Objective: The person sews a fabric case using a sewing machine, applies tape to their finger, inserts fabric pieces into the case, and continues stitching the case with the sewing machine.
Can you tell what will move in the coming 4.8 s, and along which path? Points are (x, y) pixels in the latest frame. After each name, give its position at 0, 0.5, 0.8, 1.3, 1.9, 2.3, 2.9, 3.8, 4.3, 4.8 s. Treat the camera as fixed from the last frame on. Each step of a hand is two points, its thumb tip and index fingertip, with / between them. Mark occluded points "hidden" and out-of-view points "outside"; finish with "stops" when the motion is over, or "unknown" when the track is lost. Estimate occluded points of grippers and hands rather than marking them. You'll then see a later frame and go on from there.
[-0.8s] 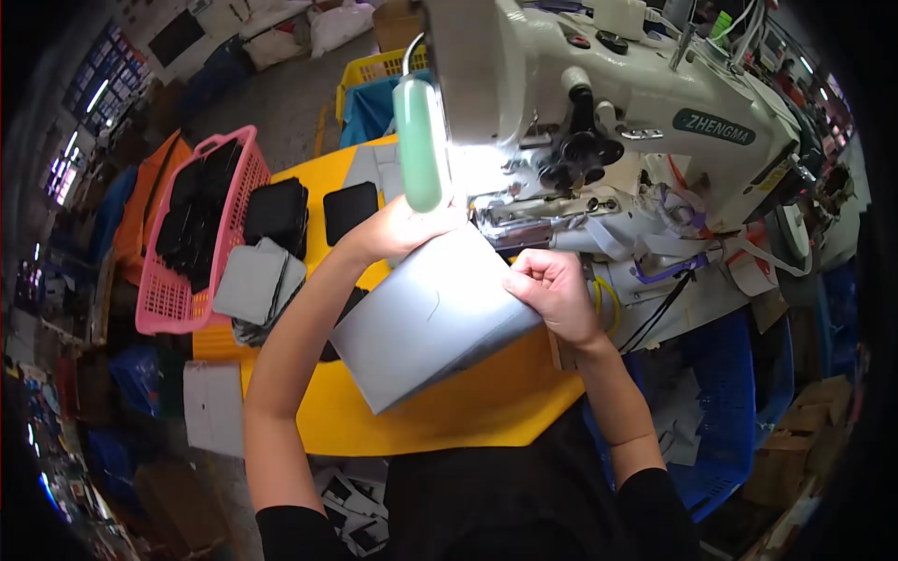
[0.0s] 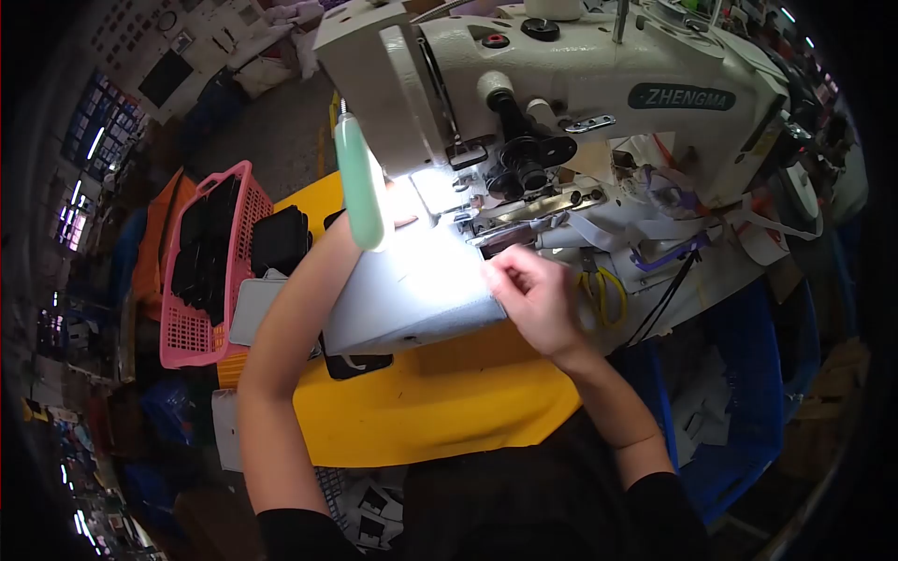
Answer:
light grey fabric case: (411, 292) (424, 286) (403, 288) (392, 285) (390, 279) (364, 274) (352, 270) (352, 287) (352, 287) (348, 268)
left hand: (426, 210)/(437, 187) (346, 333)/(356, 327) (328, 339)/(331, 324) (309, 316)/(309, 303) (302, 295)/(303, 285) (275, 296)/(272, 286) (463, 315)/(468, 293) (451, 324)/(465, 289) (469, 314)/(487, 284) (481, 307)/(483, 274)
right hand: (488, 265)/(497, 274) (510, 181)/(504, 164) (479, 150)/(467, 144) (482, 159)/(485, 170) (466, 298)/(462, 287) (443, 299)/(440, 278) (442, 308)/(440, 297) (478, 288)/(490, 286) (476, 309)/(482, 306) (444, 294)/(448, 296)

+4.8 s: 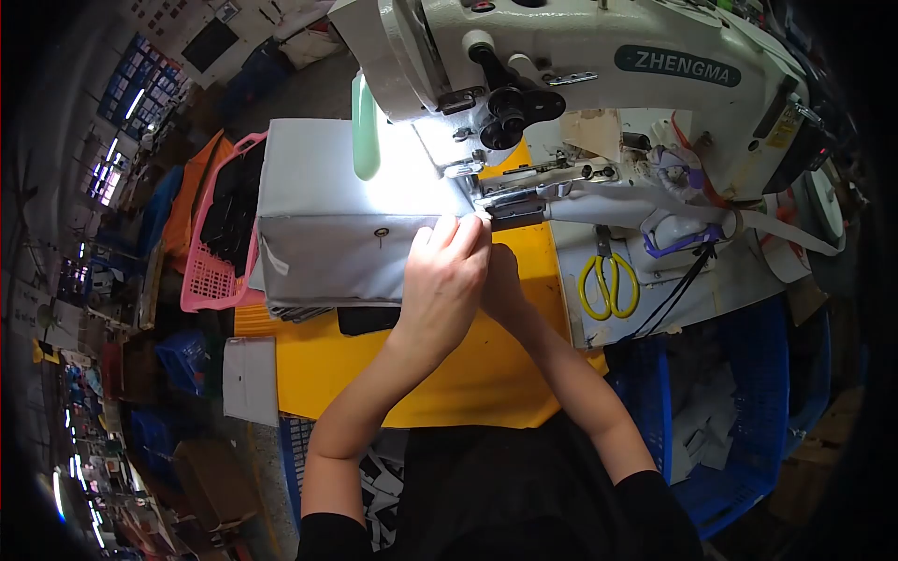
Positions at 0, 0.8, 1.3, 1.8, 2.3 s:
light grey fabric case: (362, 217) (363, 230) (380, 243) (373, 212) (383, 232)
left hand: (480, 263)/(485, 232) (478, 250)/(482, 220) (477, 320)/(466, 303) (437, 292)/(436, 272) (447, 234)/(448, 223)
right hand: (453, 256)/(457, 259) (456, 255)/(459, 250) (476, 235)/(470, 235) (481, 259)/(490, 250) (485, 255)/(495, 245)

